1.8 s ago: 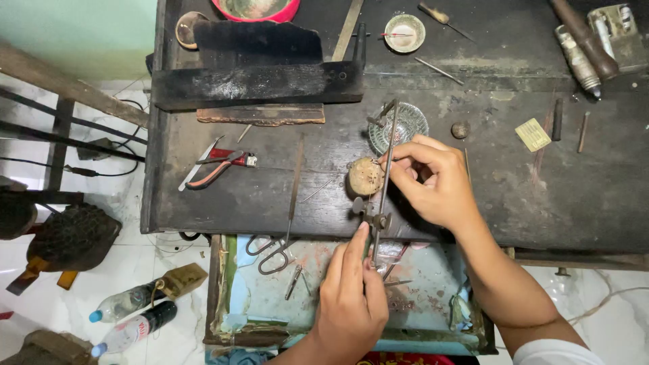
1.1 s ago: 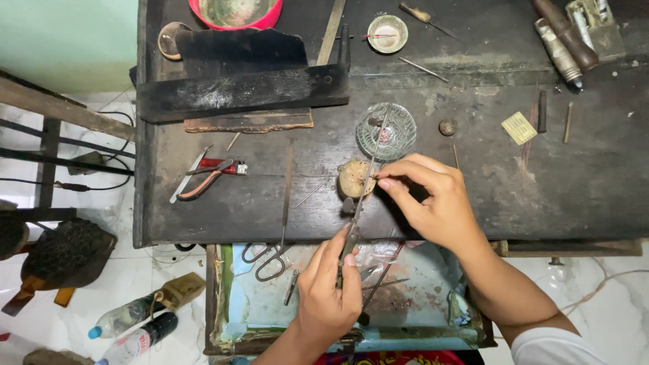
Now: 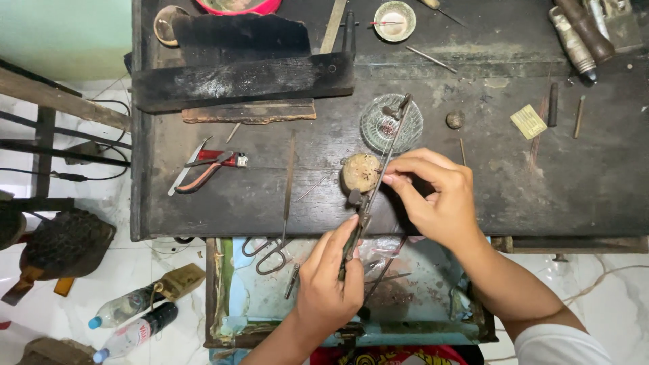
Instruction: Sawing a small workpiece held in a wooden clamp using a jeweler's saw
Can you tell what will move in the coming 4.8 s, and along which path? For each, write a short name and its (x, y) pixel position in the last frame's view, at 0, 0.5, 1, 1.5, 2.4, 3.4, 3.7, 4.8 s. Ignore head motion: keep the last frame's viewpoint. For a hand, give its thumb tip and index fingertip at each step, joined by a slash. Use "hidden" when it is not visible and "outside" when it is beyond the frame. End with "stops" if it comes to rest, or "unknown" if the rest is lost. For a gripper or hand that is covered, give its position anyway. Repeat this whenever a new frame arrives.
jeweler's saw: (366, 206) (361, 219) (357, 231) (357, 233) (359, 225) (363, 227) (372, 198) (361, 224)
left hand: (347, 251)/(354, 219) (347, 269)/(350, 235) (346, 279)/(349, 249) (346, 284)/(346, 250) (347, 272)/(349, 243) (351, 279)/(351, 246) (359, 245)/(361, 214) (351, 274)/(353, 243)

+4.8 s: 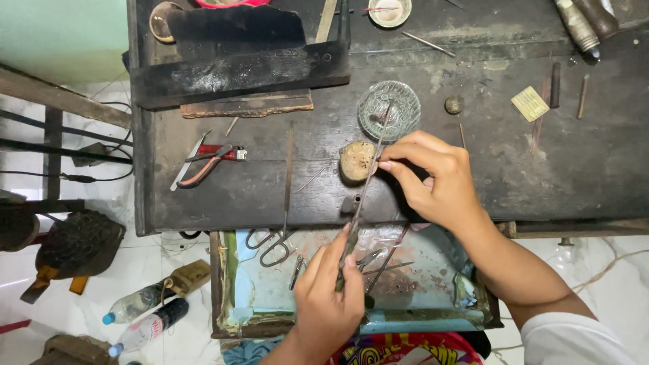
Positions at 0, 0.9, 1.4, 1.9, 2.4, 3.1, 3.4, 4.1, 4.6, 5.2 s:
jeweler's saw: (359, 210) (359, 212) (357, 220) (362, 210) (343, 217) (324, 205) (322, 206) (325, 204) (333, 205) (338, 203)
thin metal rod workpiece: (376, 161) (377, 161) (375, 160) (377, 161) (385, 154) (389, 152) (367, 158) (390, 155) (374, 147) (370, 146)
left hand: (349, 259)/(351, 229) (348, 260)/(348, 226) (346, 274)/(348, 236) (345, 263)/(349, 227) (333, 258)/(334, 230) (325, 253)/(326, 233) (325, 253)/(323, 232) (325, 251)/(325, 229) (330, 250)/(324, 226) (332, 247)/(327, 223)
right hand: (382, 158)/(382, 159) (382, 159)/(381, 160) (381, 158)/(381, 159) (380, 160)/(380, 160) (392, 155)/(397, 150) (399, 151)/(393, 141) (373, 158)/(372, 160) (392, 110)/(391, 105) (384, 147)/(379, 141) (379, 146)/(374, 143)

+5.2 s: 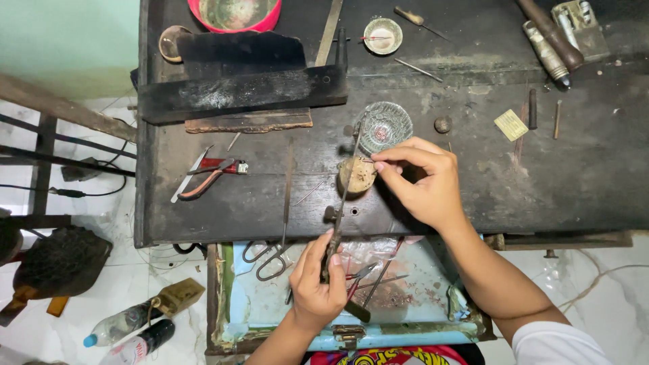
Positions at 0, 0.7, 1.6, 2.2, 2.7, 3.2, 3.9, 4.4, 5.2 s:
jeweler's saw: (339, 215) (362, 225) (365, 223) (367, 216) (368, 213) (368, 214) (358, 212) (360, 210) (363, 207)
thin metal rod workpiece: (369, 161) (367, 159) (366, 159) (367, 161) (367, 159) (367, 160) (374, 174) stops
left hand: (333, 258)/(329, 234) (346, 279)/(347, 240) (354, 281)/(352, 237) (360, 280)/(354, 235) (361, 272)/(355, 230) (360, 271)/(357, 229) (351, 255)/(349, 224) (348, 255)/(349, 220) (351, 251)/(353, 216)
right hand: (378, 161)/(374, 158) (380, 163)/(374, 162) (378, 162)/(375, 163) (378, 163)/(372, 163) (381, 164)/(370, 161) (379, 164)/(370, 162) (382, 173)/(380, 174) stops

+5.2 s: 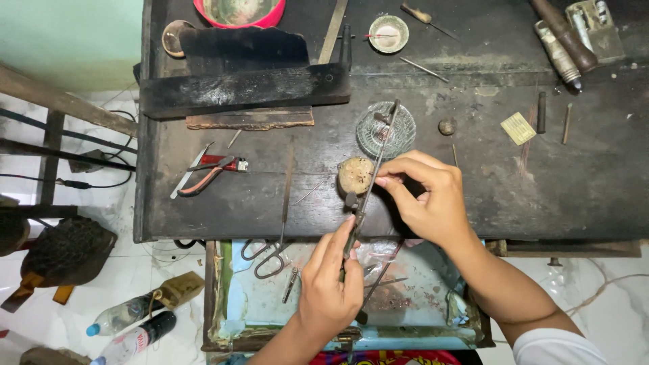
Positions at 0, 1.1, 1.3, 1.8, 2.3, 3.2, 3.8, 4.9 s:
jeweler's saw: (362, 209) (361, 215) (360, 219) (355, 227) (349, 237) (364, 206) (362, 214) (363, 206)
left hand: (348, 254)/(351, 218) (342, 260)/(348, 225) (342, 267)/(348, 231) (341, 274)/(345, 239) (338, 283)/(340, 249) (347, 252)/(353, 217) (345, 262)/(351, 226) (348, 254)/(351, 222)

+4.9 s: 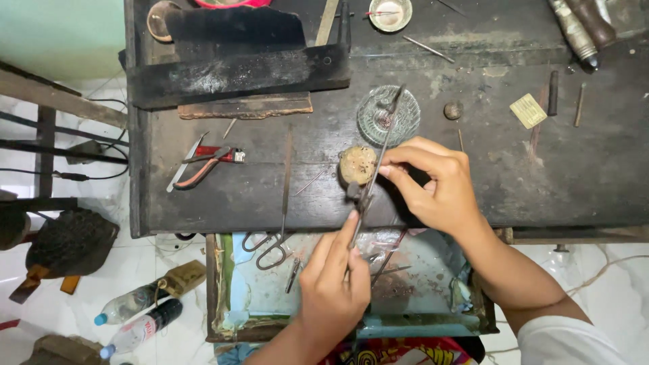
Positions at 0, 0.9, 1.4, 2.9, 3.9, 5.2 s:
jeweler's saw: (366, 197) (370, 188) (357, 220) (199, 190) (199, 196) (199, 196)
steel tweezers: (186, 163) (186, 163) (186, 163) (186, 163) (185, 159) (244, 156)
left hand: (351, 248)/(354, 214) (355, 239)/(355, 206) (346, 269)/(345, 235) (205, 228)/(198, 215) (167, 184)/(164, 181) (254, 155)/(250, 152)
right hand: (381, 165)/(382, 165) (381, 166)/(382, 167) (381, 166)/(382, 166) (393, 167)/(400, 159) (403, 140)/(410, 132) (409, 136)/(416, 130)

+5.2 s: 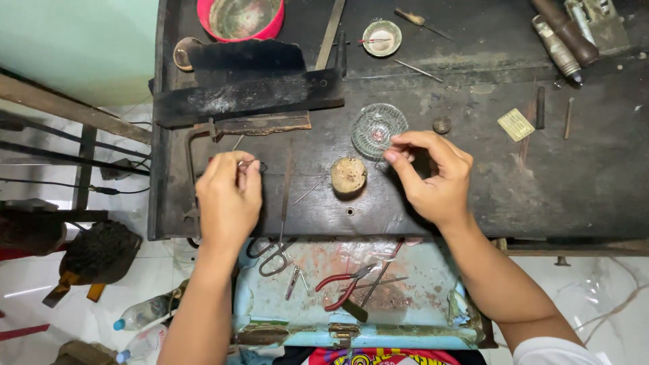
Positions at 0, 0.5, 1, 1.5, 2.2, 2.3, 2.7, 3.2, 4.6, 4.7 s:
thin metal rod workpiece: (381, 170) (381, 170) (381, 170) (381, 170) (381, 170) (381, 170) (381, 170) (381, 170) (373, 180) (370, 181)
steel tweezers: (244, 165) (316, 177) (324, 170) (305, 175) (296, 183) (296, 183) (283, 201) (309, 222) (370, 272) (370, 272)
left hand: (254, 164)/(250, 162) (327, 174)/(330, 175) (334, 169)/(336, 170) (315, 168)/(317, 173) (303, 180)/(305, 184) (305, 181)/(308, 187) (294, 192)/(292, 190) (325, 215)/(322, 213) (354, 243)/(338, 245) (319, 222)/(311, 218)
right hand: (388, 147)/(393, 141) (393, 139)/(398, 133) (391, 142)/(393, 136) (386, 152)/(387, 150) (351, 189)/(349, 184) (351, 192)/(350, 188) (379, 158)/(376, 158) (393, 130)/(389, 127) (374, 181)/(379, 179) (370, 181)/(374, 182)

